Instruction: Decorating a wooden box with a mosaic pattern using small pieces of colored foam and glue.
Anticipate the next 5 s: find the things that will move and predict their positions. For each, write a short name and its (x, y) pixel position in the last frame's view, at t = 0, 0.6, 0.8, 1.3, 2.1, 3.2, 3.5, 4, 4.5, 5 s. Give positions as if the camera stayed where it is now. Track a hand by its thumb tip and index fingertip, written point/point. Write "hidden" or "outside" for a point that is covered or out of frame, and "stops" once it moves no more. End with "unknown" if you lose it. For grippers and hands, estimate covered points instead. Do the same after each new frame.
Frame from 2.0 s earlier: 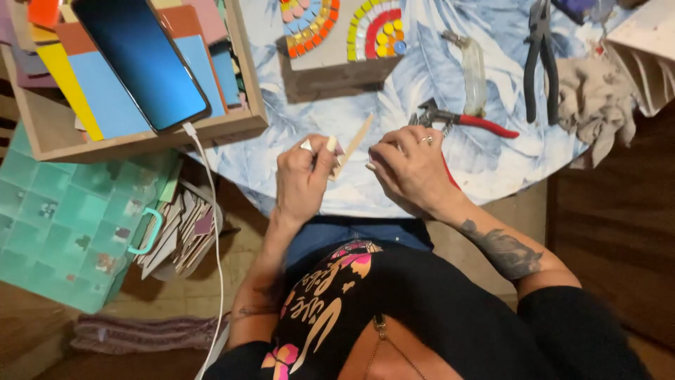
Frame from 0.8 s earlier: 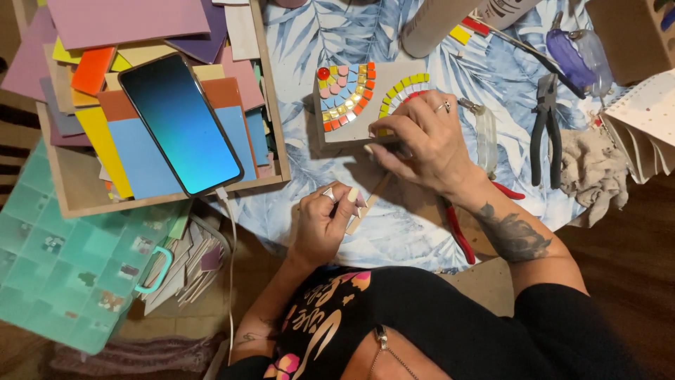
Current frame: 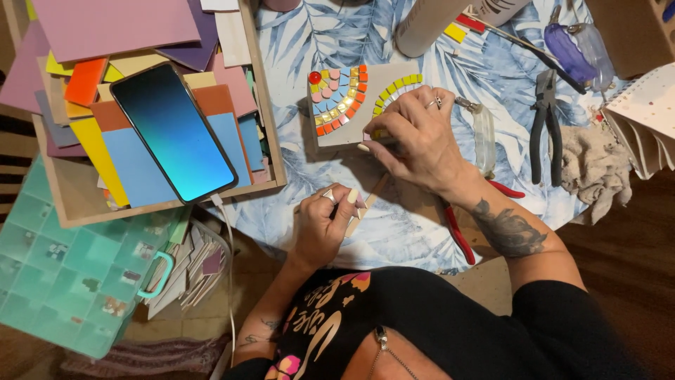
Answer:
small pink square tile: (360, 203) (361, 204) (363, 202) (375, 203) (388, 195) (392, 193) (387, 189) (376, 177) (372, 151) (367, 125)
left hand: (354, 191)/(359, 208) (354, 193)/(361, 210) (356, 189)/(363, 209) (370, 197)/(381, 210) (386, 191)/(394, 205) (393, 201)/(390, 218) (383, 193)/(385, 210) (368, 182)/(374, 194) (363, 170)/(357, 153) (365, 161)/(357, 145)
right hand: (366, 138)/(374, 130) (367, 139)/(375, 130) (368, 148)/(373, 129) (385, 196)/(379, 195) (399, 201)/(398, 190) (404, 200)/(403, 200) (399, 190)/(397, 192) (382, 177)/(381, 175) (378, 120)/(364, 119) (375, 120)/(363, 117)

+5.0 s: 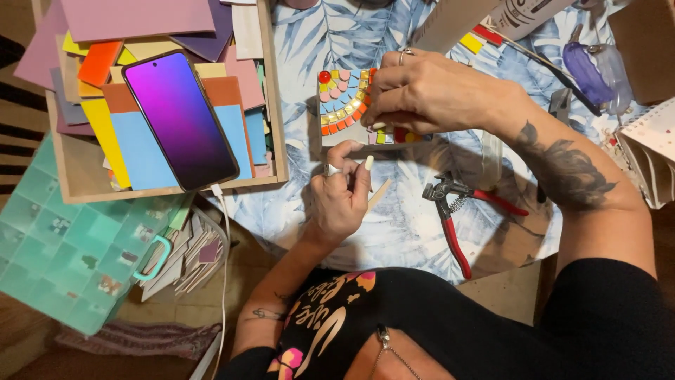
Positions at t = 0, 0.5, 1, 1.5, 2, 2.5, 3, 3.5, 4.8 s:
red-handled tile nippers: (455, 199) (455, 199) (455, 199) (455, 199) (455, 199) (455, 199) (455, 196) (477, 202) (514, 212)
long pink tile strip with beige back: (377, 196) (377, 196) (377, 196) (377, 196) (377, 196) (377, 196) (377, 196) (382, 206) (395, 221)
left hand: (365, 163)/(358, 146) (366, 164)/(360, 144) (369, 164)/(362, 142) (369, 164)/(363, 143) (370, 163)/(363, 142) (369, 170)/(361, 146) (371, 220)/(361, 201) (365, 215)/(362, 210) (387, 230)/(388, 215)
right hand: (378, 123)/(366, 119) (384, 112)/(367, 112) (388, 108)/(368, 120) (388, 110)/(369, 122) (389, 110)/(371, 124) (391, 116)/(371, 125) (445, 235)/(466, 228) (471, 234)/(477, 235) (487, 229)/(486, 226)

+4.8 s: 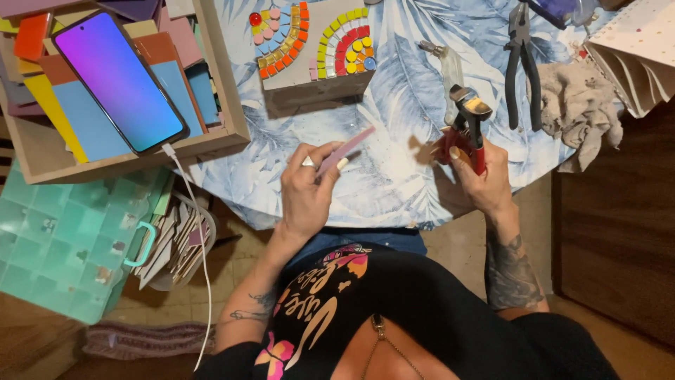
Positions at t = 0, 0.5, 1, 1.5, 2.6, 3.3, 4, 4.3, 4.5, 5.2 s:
red-handled tile nippers: (469, 127) (440, 141) (398, 151) (395, 150) (406, 149) (404, 151) (399, 149) (397, 149) (395, 148) (387, 140)
long pink tile strip with beige back: (345, 151) (327, 158) (306, 153) (304, 150) (318, 146) (319, 150) (311, 153) (308, 154) (305, 154) (298, 150)
left hand: (339, 163)/(338, 147) (344, 164)/(341, 153) (322, 149)/(318, 149) (322, 146)/(315, 147) (336, 142)/(327, 144) (337, 148)/(326, 147) (332, 148)/(322, 151) (331, 150)/(320, 152) (331, 150)/(320, 152) (315, 147)/(317, 140)
right hand: (443, 148)/(443, 147) (440, 163)/(437, 155) (429, 168)/(414, 141) (428, 168)/(408, 137) (437, 166)/(418, 140) (436, 170)/(417, 139) (430, 170)/(413, 138) (429, 168)/(411, 139) (428, 167)/(410, 139) (420, 160)/(409, 143)

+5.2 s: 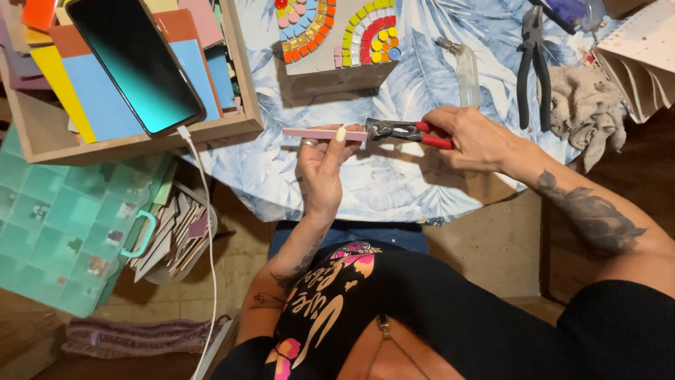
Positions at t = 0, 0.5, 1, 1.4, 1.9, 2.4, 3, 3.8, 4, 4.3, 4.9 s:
right hand: (439, 152)/(428, 135) (436, 144)/(419, 123) (440, 150)/(419, 123) (438, 150)/(419, 124) (442, 148)/(422, 127) (436, 141)/(418, 119) (442, 144)/(418, 118) (440, 144)/(421, 126) (439, 139)/(426, 119) (439, 142)/(418, 117) (438, 144)/(415, 118)

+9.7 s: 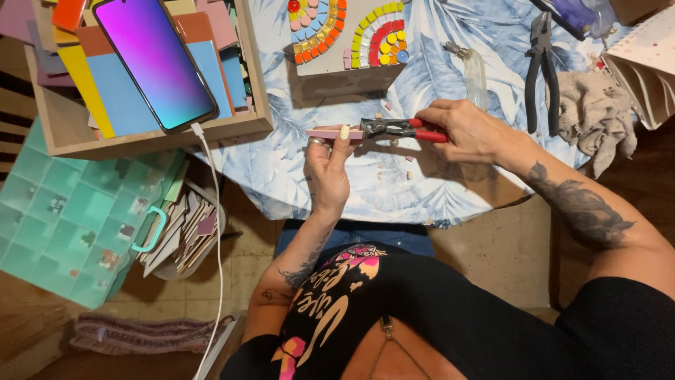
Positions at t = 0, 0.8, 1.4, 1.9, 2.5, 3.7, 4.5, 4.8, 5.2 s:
red-handled tile nippers: (401, 129) (402, 124) (399, 127) (399, 127) (401, 127) (485, 112) stops
small pink tile chip: hidden hidden hidden hidden hidden hidden (393, 103) (412, 105) (391, 119)
left hand: (342, 137)/(343, 136) (341, 133)/(343, 134) (346, 132)/(348, 134) (344, 132)/(348, 133) (346, 130)/(348, 130) (392, 136)/(393, 126) (377, 127)/(379, 121) (376, 115)/(379, 106) (374, 115)/(375, 114)
right hand: (439, 144)/(418, 123) (433, 141)/(418, 120) (434, 146)/(413, 120) (434, 145)/(414, 122) (434, 141)/(421, 125) (417, 148)/(425, 146) (396, 109)/(401, 99) (417, 109)/(415, 99) (394, 125)/(392, 110)

